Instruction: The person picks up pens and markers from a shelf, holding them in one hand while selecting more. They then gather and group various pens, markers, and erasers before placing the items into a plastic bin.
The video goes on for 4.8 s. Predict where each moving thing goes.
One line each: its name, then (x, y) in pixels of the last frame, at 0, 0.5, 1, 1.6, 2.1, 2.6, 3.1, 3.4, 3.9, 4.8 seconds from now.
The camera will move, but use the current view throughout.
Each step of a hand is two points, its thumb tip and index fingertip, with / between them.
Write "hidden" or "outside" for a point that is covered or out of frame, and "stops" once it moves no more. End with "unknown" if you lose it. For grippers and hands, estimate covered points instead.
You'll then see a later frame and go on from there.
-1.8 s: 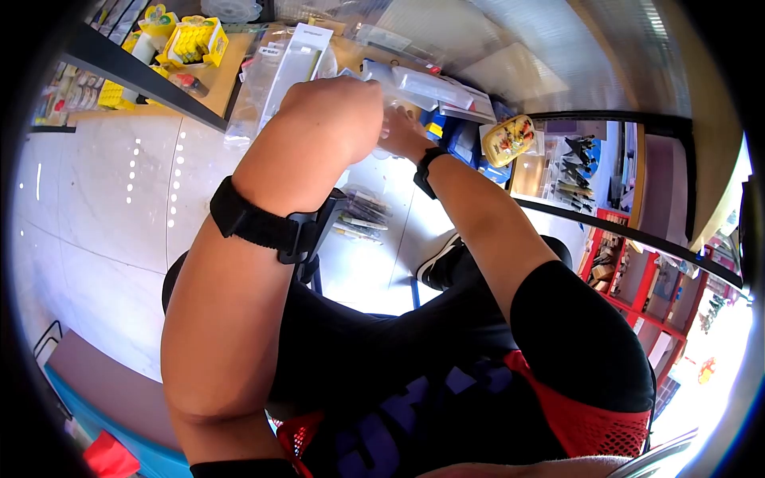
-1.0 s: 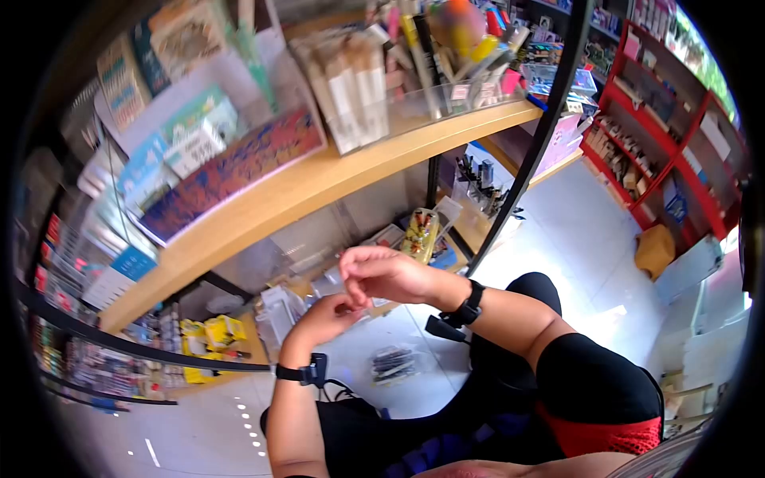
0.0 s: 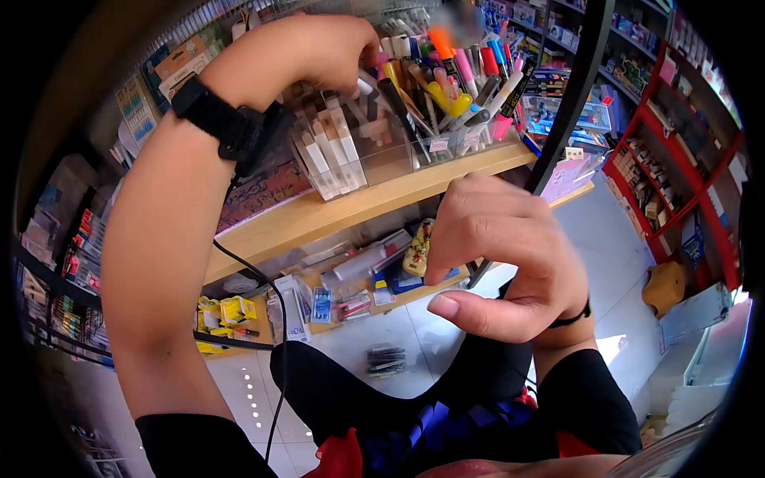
left hand: (350, 86)/(367, 55) (370, 50)/(381, 37) unknown
right hand: (442, 291)/(451, 271) (399, 100)/(394, 104) unknown

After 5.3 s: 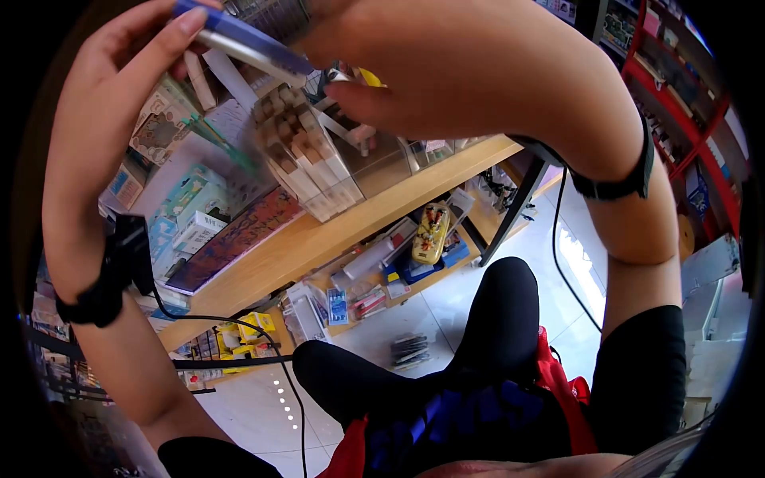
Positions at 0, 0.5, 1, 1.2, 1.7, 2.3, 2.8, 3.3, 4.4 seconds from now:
slim blue pen box: (245, 42) (398, 314) (431, 261) (441, 246) (431, 243) (428, 241) (428, 241) (435, 237) (457, 239)
left hand: (220, 28)/(226, 22) (392, 332)/(390, 298) (345, 86)/(317, 56) (340, 83)/(323, 62) (362, 76)/(355, 57) (340, 89)/(324, 65) (318, 110)/(304, 105) (322, 108)/(308, 101) (353, 307)/(350, 259)
right hand: (411, 113)/(415, 98) (385, 333)/(345, 291) (408, 298)/(404, 293) (416, 284)/(411, 278) (405, 278)/(400, 272) (401, 277)/(397, 269) (404, 272)/(402, 268) (410, 271)/(406, 265) (453, 297)/(414, 273)

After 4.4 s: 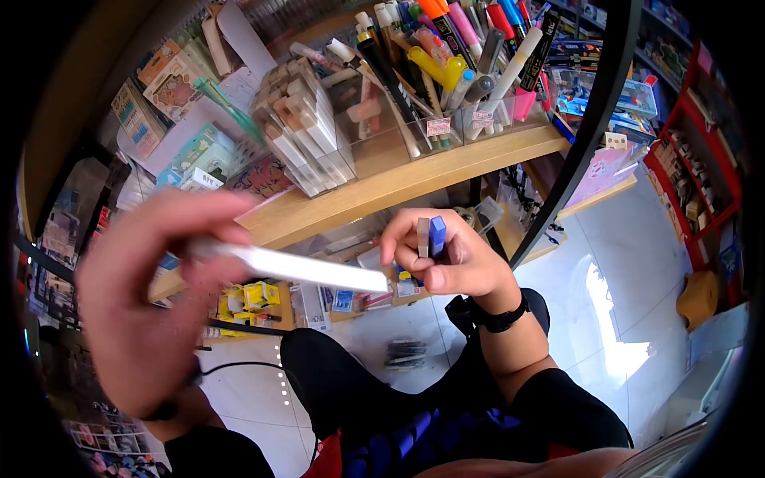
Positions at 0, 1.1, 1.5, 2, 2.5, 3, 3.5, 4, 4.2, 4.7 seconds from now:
slim blue pen box: (438, 235) (433, 265) (432, 264) (431, 267) (437, 268) (475, 230) (463, 238) (467, 211) (475, 208) (485, 205)
slim grey pen box: (423, 237) (424, 252) (422, 252) (422, 254) (426, 255) (472, 214) (462, 224) hidden hidden hidden
slim white and beige pen box: (296, 268) (399, 252) (397, 252) (398, 255) (403, 256) (456, 215) (454, 217) (458, 195) (467, 192) (479, 189)
white pen with pink cap: hidden hidden hidden hidden (330, 64) (404, 231) (459, 268) (447, 236) (455, 233) (466, 228)
left hand: (272, 278)/(276, 224) (307, 107)/(310, 104) (367, 94)/(370, 100) (346, 85)/(348, 61) (333, 41)/(340, 22) (362, 281)/(364, 259) (391, 263)/(380, 227) (341, 94)/(321, 95) (348, 109)/(329, 99) (339, 104)/(347, 99)
right hand: (413, 302)/(384, 266) (377, 273)/(410, 285) (376, 275)/(407, 285) (377, 279)/(409, 289) (385, 280)/(419, 288) (455, 219)/(429, 234) (442, 224)/(417, 235) (448, 196)/(434, 216) (457, 192)/(442, 220) (467, 189)/(453, 211)

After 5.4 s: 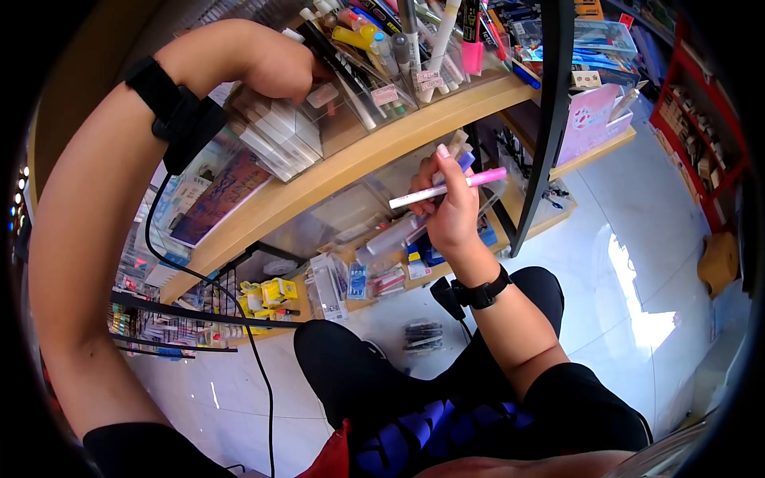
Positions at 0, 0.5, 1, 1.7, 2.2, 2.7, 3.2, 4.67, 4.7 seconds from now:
slim blue pen box: (463, 163) (478, 158) (471, 164) (394, 222) (369, 259) (360, 259) (352, 259) (359, 278) (358, 278)
slim white and beige pen box: (455, 146) (470, 141) (462, 147) (381, 210) (360, 252) (367, 247) (343, 262) (347, 268) (346, 268)
white pen with pink cap: (448, 188) (460, 182) (455, 189) (400, 247) (377, 269) (375, 260) (351, 266) (356, 279) (355, 279)
slim pink pen box: hidden hidden hidden (355, 259) (361, 271) (371, 271) (348, 276) stops
left hand: (293, 102)/(322, 81) (295, 89)/(300, 85) (268, 50)/(274, 40) (356, 276)/(356, 250) (361, 287)/(361, 274) (292, 371)/(284, 382) (293, 350)/(282, 356) (354, 293)/(350, 267) (353, 294)/(353, 271)
right hand: (444, 147)/(432, 178) (456, 142)/(445, 168) (449, 149)/(441, 177) (383, 209)/(380, 239) (351, 264)/(358, 267) (358, 259)/(372, 259) (338, 271)/(350, 273) (342, 278)/(348, 280) (342, 279)/(348, 281)

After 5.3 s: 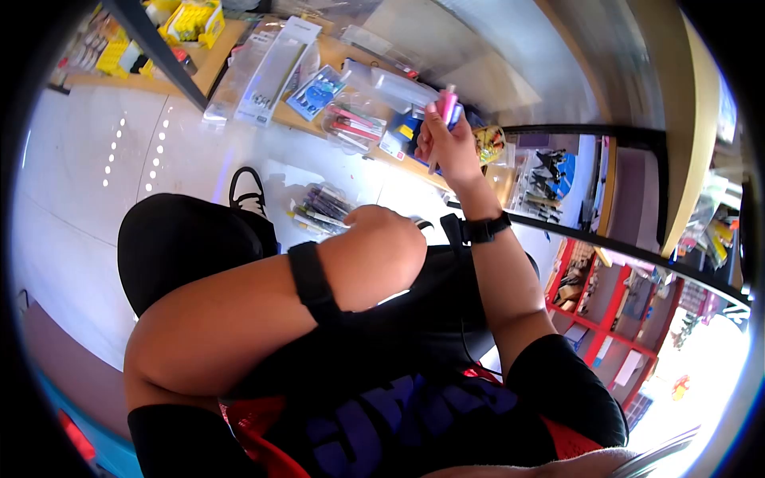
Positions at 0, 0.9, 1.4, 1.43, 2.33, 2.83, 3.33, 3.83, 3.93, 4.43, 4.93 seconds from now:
slim blue pen box: (455, 116) (358, 108) (357, 116) (357, 116) hidden hidden hidden hidden hidden hidden hidden
white pen with pink cap: (447, 114) (351, 110) hidden hidden hidden hidden hidden hidden hidden hidden hidden
slim pink pen box: (441, 105) (345, 119) hidden hidden hidden hidden hidden hidden hidden hidden hidden
left hand: (404, 258)/(391, 249) (385, 251)/(395, 213) (385, 260)/(397, 218) (389, 260)/(401, 222) outside unknown
right hand: (430, 104)/(425, 120) (350, 112)/(354, 97) (353, 121)/(364, 94) (353, 121)/(365, 94) (654, 409)/(667, 406) unknown

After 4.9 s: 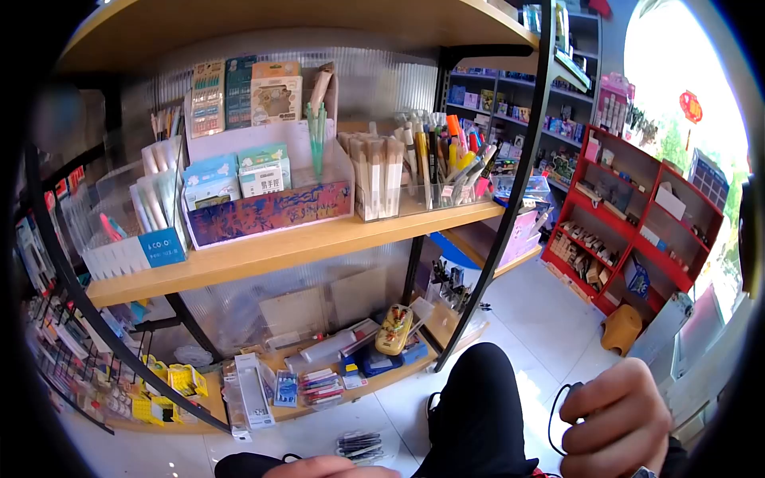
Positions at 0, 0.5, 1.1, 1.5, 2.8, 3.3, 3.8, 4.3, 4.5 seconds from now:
left hand: outside (358, 415)/(356, 400) (399, 302)/(397, 297) (437, 121)/(433, 118) (374, 139)/(367, 139) (399, 132)/(390, 140) (403, 132)/(392, 138) stops
right hand: outside (386, 266)/(383, 295) (359, 311)/(352, 316) (363, 311)/(359, 318) (352, 289)/(356, 301) (349, 293)/(352, 304) stops

